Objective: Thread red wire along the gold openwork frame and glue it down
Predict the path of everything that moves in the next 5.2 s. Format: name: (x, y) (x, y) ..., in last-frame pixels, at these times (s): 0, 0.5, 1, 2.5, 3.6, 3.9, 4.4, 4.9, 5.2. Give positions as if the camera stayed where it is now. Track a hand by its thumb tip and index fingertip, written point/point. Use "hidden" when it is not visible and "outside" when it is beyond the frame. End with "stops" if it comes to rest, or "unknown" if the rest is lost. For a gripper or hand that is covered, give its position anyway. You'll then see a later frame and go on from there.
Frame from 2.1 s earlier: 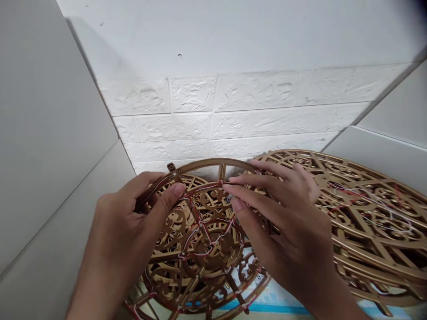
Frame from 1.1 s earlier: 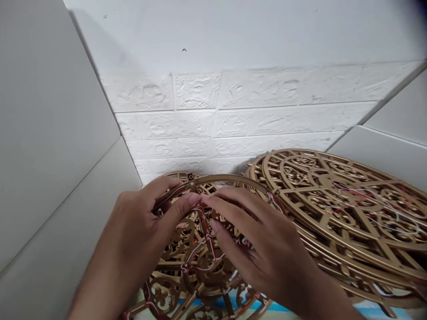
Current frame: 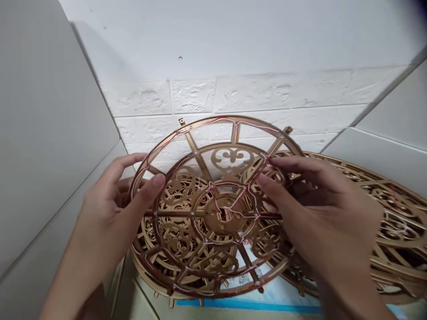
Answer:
round gold openwork frame with red wire: (223, 212) (221, 211) (219, 209) (216, 206) (217, 202) (220, 204) stops
left hand: (168, 173)/(151, 160) (172, 171)/(157, 162) (168, 167)/(152, 160) (164, 169)/(149, 161) (161, 168)/(145, 160) (163, 165)/(147, 161) (164, 168)/(148, 161) (163, 165)/(151, 160) (165, 169)/(152, 160)
right hand: (258, 174)/(266, 162) (260, 177)/(253, 165) (264, 185)/(259, 177) (258, 189)/(250, 175) unknown

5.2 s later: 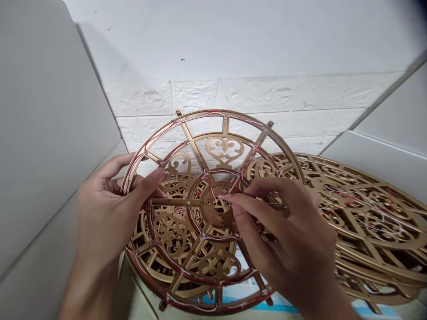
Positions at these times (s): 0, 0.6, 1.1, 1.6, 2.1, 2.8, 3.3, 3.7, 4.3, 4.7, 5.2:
round gold openwork frame with red wire: (219, 204) (219, 206) (217, 204) (215, 202) (214, 197) (216, 196) (222, 196) (222, 194) (202, 164) (208, 164) (216, 175)
left hand: (167, 169)/(154, 160) (168, 168)/(155, 161) (168, 170)/(155, 158) (171, 171)/(157, 163) (165, 166)/(150, 159) (167, 166)/(153, 160) (181, 169)/(166, 162) (179, 165)/(166, 163) (144, 154)/(132, 154) (147, 153)/(133, 153) (160, 157)/(145, 155)
right hand: (241, 204)/(225, 197) (245, 208)/(228, 205) (232, 210)/(220, 209) (226, 206)/(220, 215) (241, 202)/(239, 220) (229, 208)/(223, 211) (211, 211)/(204, 217) (209, 203)/(204, 212) (263, 202)/(266, 191) (225, 200)/(219, 199) (225, 200)/(222, 207)

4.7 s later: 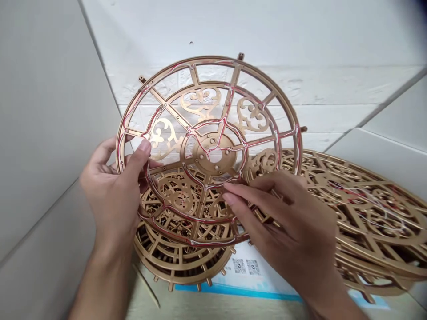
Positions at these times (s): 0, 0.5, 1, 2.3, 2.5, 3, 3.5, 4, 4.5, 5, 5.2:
round gold openwork frame with red wire: (215, 153) (223, 165) (219, 161) (188, 131) (192, 130) (202, 134) (201, 132) (203, 133) (205, 133) (198, 134) (195, 130)
left hand: (152, 139)/(136, 139) (165, 144)/(150, 142) (159, 143)/(144, 140) (132, 136)/(118, 140) (135, 137)/(122, 140) (148, 138)/(132, 140) (146, 138)/(140, 142) (149, 137)/(140, 143) (149, 136)/(139, 140) (141, 135)/(127, 139) (140, 135)/(125, 138)
right hand: (231, 190)/(225, 188) (229, 191)/(227, 198) (267, 179)/(261, 199) unknown

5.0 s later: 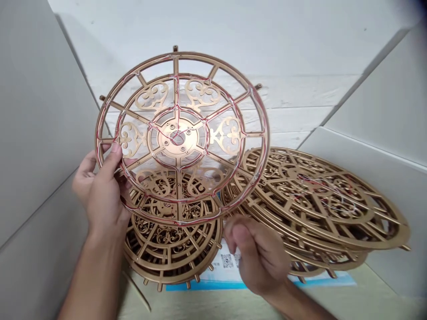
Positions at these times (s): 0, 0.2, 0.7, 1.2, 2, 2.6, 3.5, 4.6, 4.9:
round gold openwork frame with red wire: (178, 139) (175, 135) (177, 137) (190, 151) (182, 233) (197, 244) (197, 238) (189, 213) (187, 213)
left hand: (122, 142)/(111, 146) (122, 142)/(109, 146) (122, 141)/(110, 148) (127, 142)/(123, 151) (142, 154)/(131, 154) (174, 168)/(158, 157) (176, 173)/(169, 154) (208, 235)/(230, 197) (213, 238)/(229, 195)
right hand: (238, 221)/(235, 248) (294, 189)/(310, 184) (264, 148)/(256, 166) (281, 148)/(271, 145) (254, 171)/(247, 157) (232, 191)/(233, 155) (227, 199)/(224, 189) (231, 188)/(228, 169) (228, 190)/(229, 173)

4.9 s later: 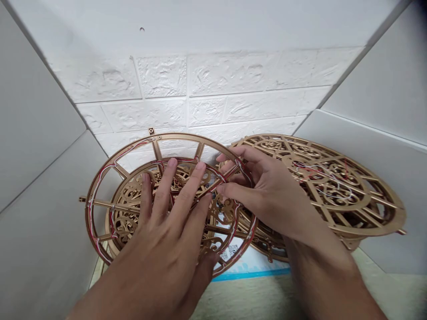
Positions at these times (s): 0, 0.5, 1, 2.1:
left hand: (199, 238)/(216, 191) (209, 246)/(217, 194) (212, 242)/(215, 194) (210, 236)/(215, 196)

